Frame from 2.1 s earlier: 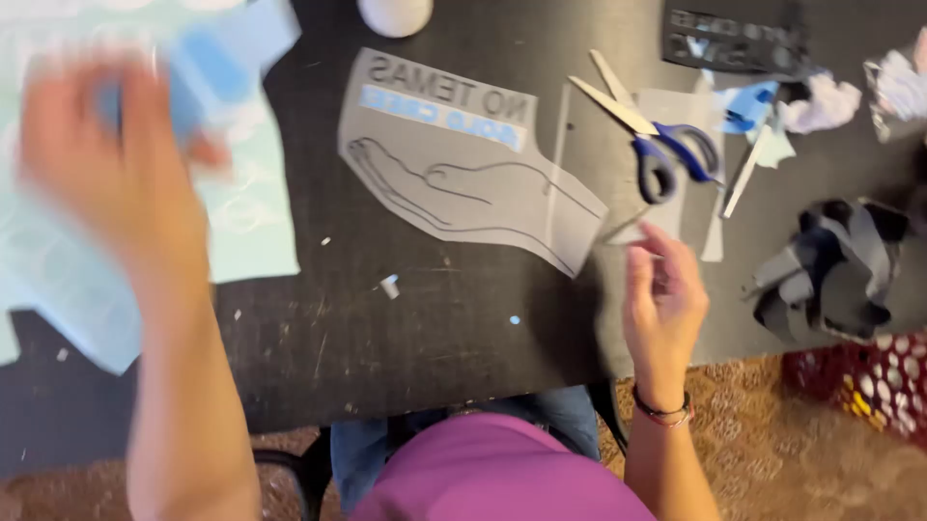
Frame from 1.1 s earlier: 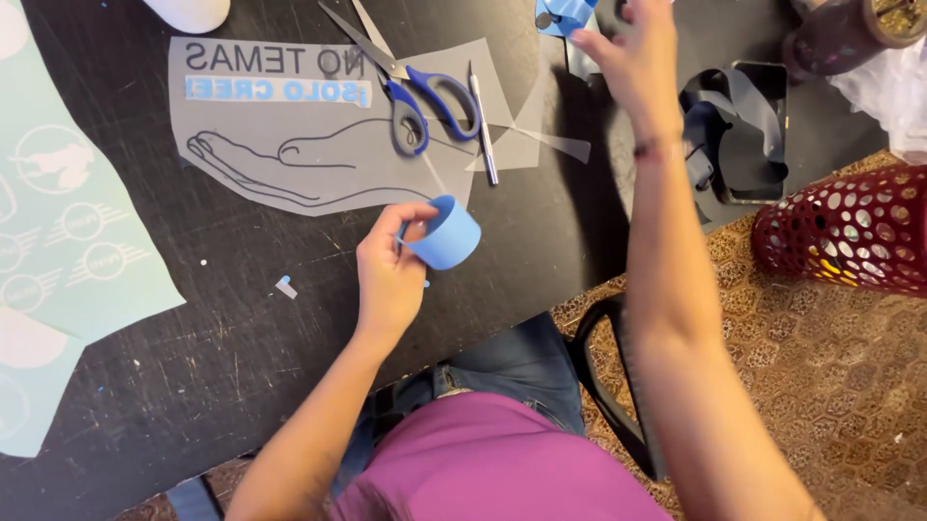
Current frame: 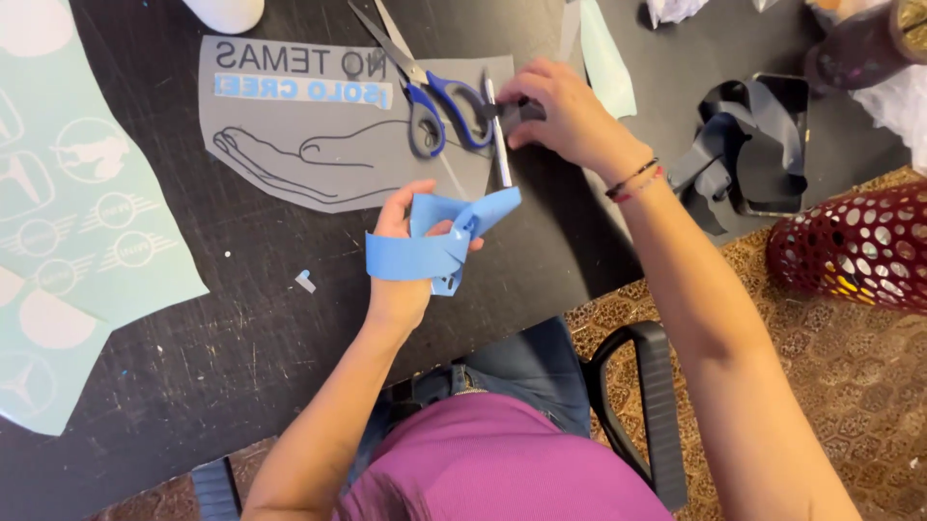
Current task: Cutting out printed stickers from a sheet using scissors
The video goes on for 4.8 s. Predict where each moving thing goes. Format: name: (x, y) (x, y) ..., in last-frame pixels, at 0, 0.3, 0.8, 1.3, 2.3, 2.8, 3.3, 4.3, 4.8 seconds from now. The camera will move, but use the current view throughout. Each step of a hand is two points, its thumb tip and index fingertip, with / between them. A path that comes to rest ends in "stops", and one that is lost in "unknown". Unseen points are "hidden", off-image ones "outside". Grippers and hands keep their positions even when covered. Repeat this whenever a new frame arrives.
red perforated wastebasket: (855, 249) (855, 249) (855, 249) (855, 249) outside (796, 255) (756, 283) stops
curled blue vinyl strip: (417, 253) (411, 264) (407, 222) (470, 276) (633, 298) (683, 305) (723, 300) (713, 286) (713, 286)
blue vinyl scrap with letter cutouts: (450, 269) (452, 284) (458, 248) (567, 251) (663, 293) (693, 305) hidden hidden hidden
bunch of black vinyl strips: (739, 145) (739, 145) (739, 145) (676, 146) (649, 130) (649, 130) (649, 130) (659, 139) (864, 229)
rectangular translucent film scrap: (485, 84) (551, 39) (417, 138) (508, 180) (657, 239) (702, 257) (783, 272) hidden hidden
left hand: (462, 231)/(434, 187) (438, 225)/(434, 224) (441, 203)/(432, 199) (510, 253)/(511, 236) unknown
right hand: (513, 139)/(503, 106) (603, 37)/(601, 41) (685, 157)/(727, 122) (674, 183)/(704, 118) (895, 274)/(888, 276) (687, 296)/(688, 283) (754, 307)/(750, 269) (644, 209)/(707, 122) (839, 248)/(884, 246)

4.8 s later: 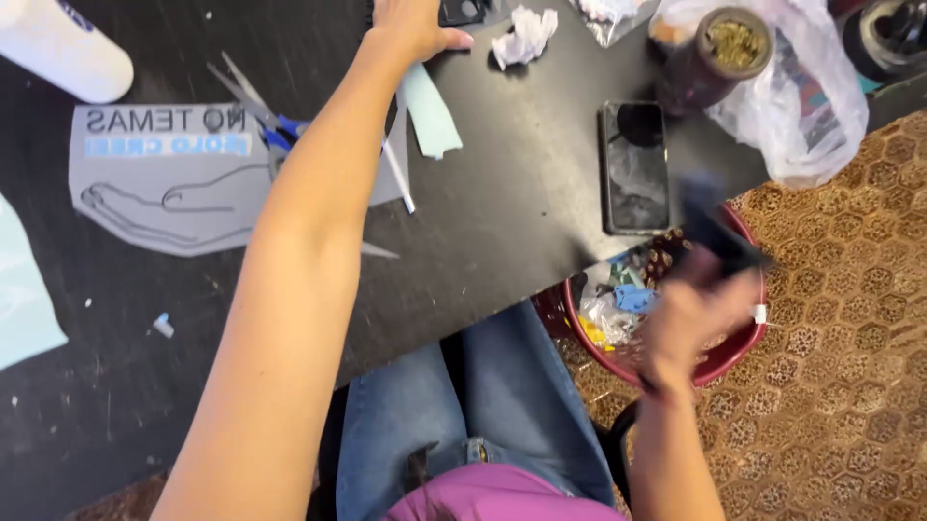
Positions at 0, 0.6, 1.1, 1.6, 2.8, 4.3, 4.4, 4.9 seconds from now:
bunch of black vinyl strips: (717, 232) (654, 273) (603, 307) (603, 307) (603, 307) (603, 307) (603, 307) hidden
curved translucent film scrap: (391, 166) (391, 166) (391, 166) (391, 166) (361, 78) (404, 357) (399, 373) hidden
right hand: (693, 253)/(740, 247) (799, 310)/(790, 265) (702, 294)/(696, 302) (507, 48)/(515, 50) (634, 290)/(644, 282) (360, 121)/(344, 76) (337, 127)/(316, 74) (371, 382)/(349, 321)

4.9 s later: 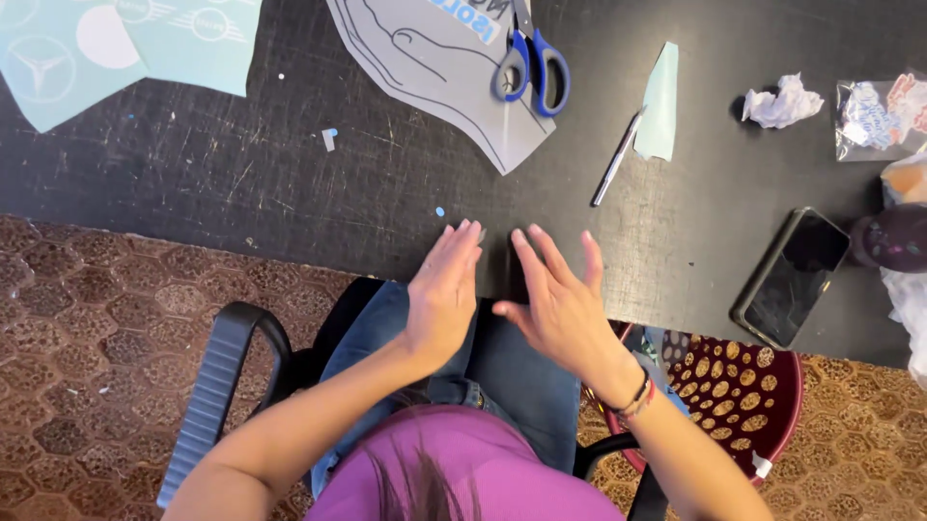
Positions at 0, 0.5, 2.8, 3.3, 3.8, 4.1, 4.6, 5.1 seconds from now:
guitarist sticker: hidden hidden hidden outside (597, 77) (597, 77) (595, 125) (592, 93)
left hand: (479, 256)/(481, 230) (587, 302)/(582, 305) unknown
right hand: (491, 304)/(515, 243) (593, 318)/(595, 320) outside outside unknown

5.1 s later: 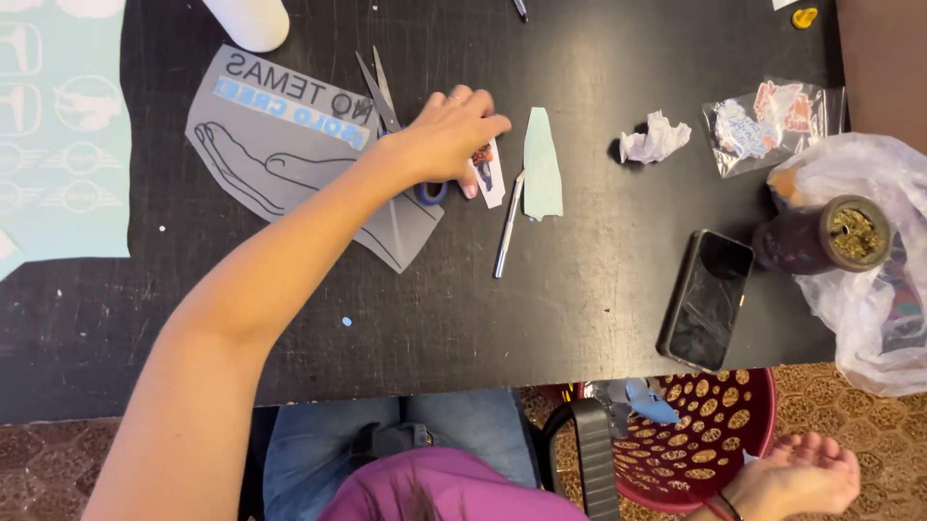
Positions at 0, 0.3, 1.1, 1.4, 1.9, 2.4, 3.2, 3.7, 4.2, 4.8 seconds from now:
blue-handled scissors: (395, 139) (395, 139) (395, 139) (395, 139) (395, 139) (401, 140) (425, 149) (458, 134) (466, 213) (395, 296)
guitarist sticker: (485, 166) (489, 167) (484, 155) (431, 182) (344, 292) (306, 258) (298, 254) (286, 233) (325, 231) (321, 236)
left hand: (466, 196)/(492, 138) (468, 160)/(497, 136) (249, 243)/(265, 228) (286, 261)/(292, 236) (309, 289)/(320, 282) (273, 267)/(286, 275) (262, 269)/(279, 267) (252, 255)/(269, 254) (309, 252)/(325, 267) (327, 250)/(363, 275)
right hand: (835, 459)/(840, 453) (660, 342)/(664, 328) (491, 174)/(499, 128) (417, 206)/(434, 160) (357, 275)/(370, 249) (384, 176)/(414, 153) (410, 173)/(464, 172) (425, 169)/(427, 161) (398, 220)/(418, 215) (358, 329)/(357, 323)

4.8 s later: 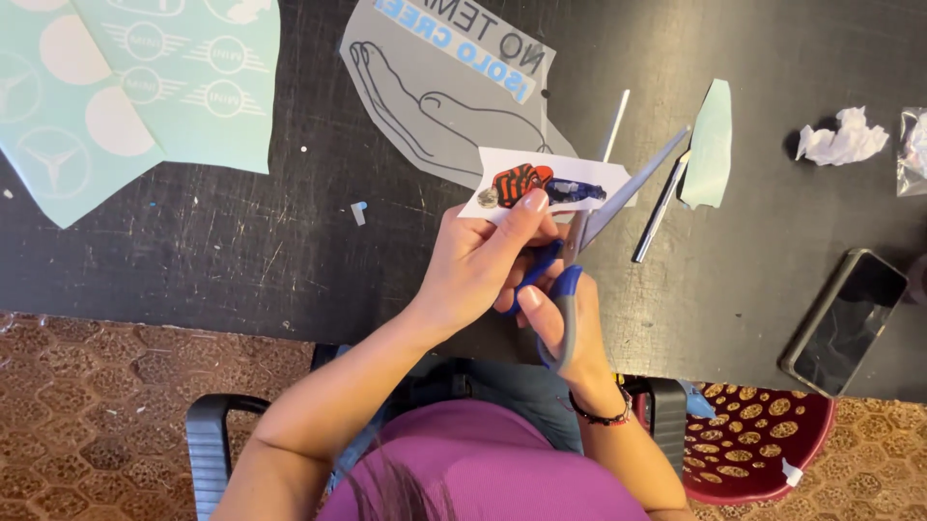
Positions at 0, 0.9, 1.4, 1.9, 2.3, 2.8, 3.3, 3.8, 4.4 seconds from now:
blue-handled scissors: (568, 260) (587, 263) (582, 271) (579, 278) (575, 281) (575, 278) (585, 272) (589, 272) (587, 283)
guitarist sticker: (539, 187) (549, 188) (548, 176) (562, 153) (582, 142) (574, 145) (595, 164) (613, 141) (657, 149)
left hand: (541, 204)/(559, 235) (559, 200)/(566, 242) (545, 192)/(547, 232) (564, 174)/(556, 210) (566, 163)/(573, 183) (584, 208)/(557, 237) (593, 219)/(574, 262) (598, 207)/(570, 239) (598, 205)/(574, 234)
right hand: (522, 287)/(509, 278) (530, 281)/(514, 308) (524, 294)/(517, 326) (524, 306)/(524, 340) (523, 309)/(534, 349) (525, 301)/(524, 341) (531, 309)/(514, 315) (532, 304)/(527, 335) (529, 314)/(537, 351)

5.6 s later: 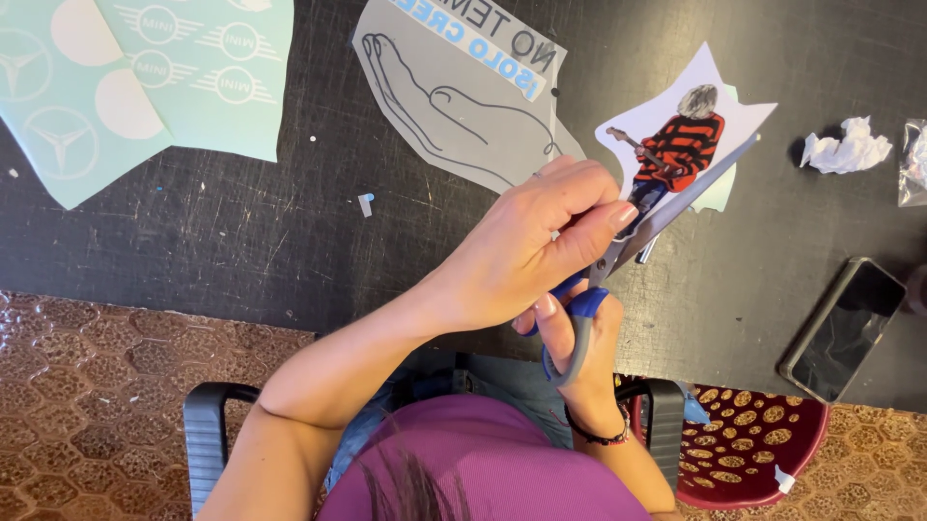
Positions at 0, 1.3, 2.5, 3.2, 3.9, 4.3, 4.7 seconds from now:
blue-handled scissors: (598, 274) (590, 276) (623, 270) (619, 266) (600, 287) (592, 289) (586, 291)
guitarist sticker: (678, 155) (661, 157) (647, 210) (644, 200) (626, 189) stops
left hand: (623, 212)/(585, 236) (612, 216)/(573, 239) (621, 217)/(593, 258) (615, 203)/(560, 235) (598, 171)/(567, 204) (599, 163)/(571, 193) (604, 159)/(575, 191)
right hand: (538, 292)/(525, 331) (534, 292)/(535, 333) (558, 301)/(545, 307) (556, 291)/(542, 322) (539, 301)/(539, 345) (532, 304)/(537, 347) (530, 308)/(542, 353)

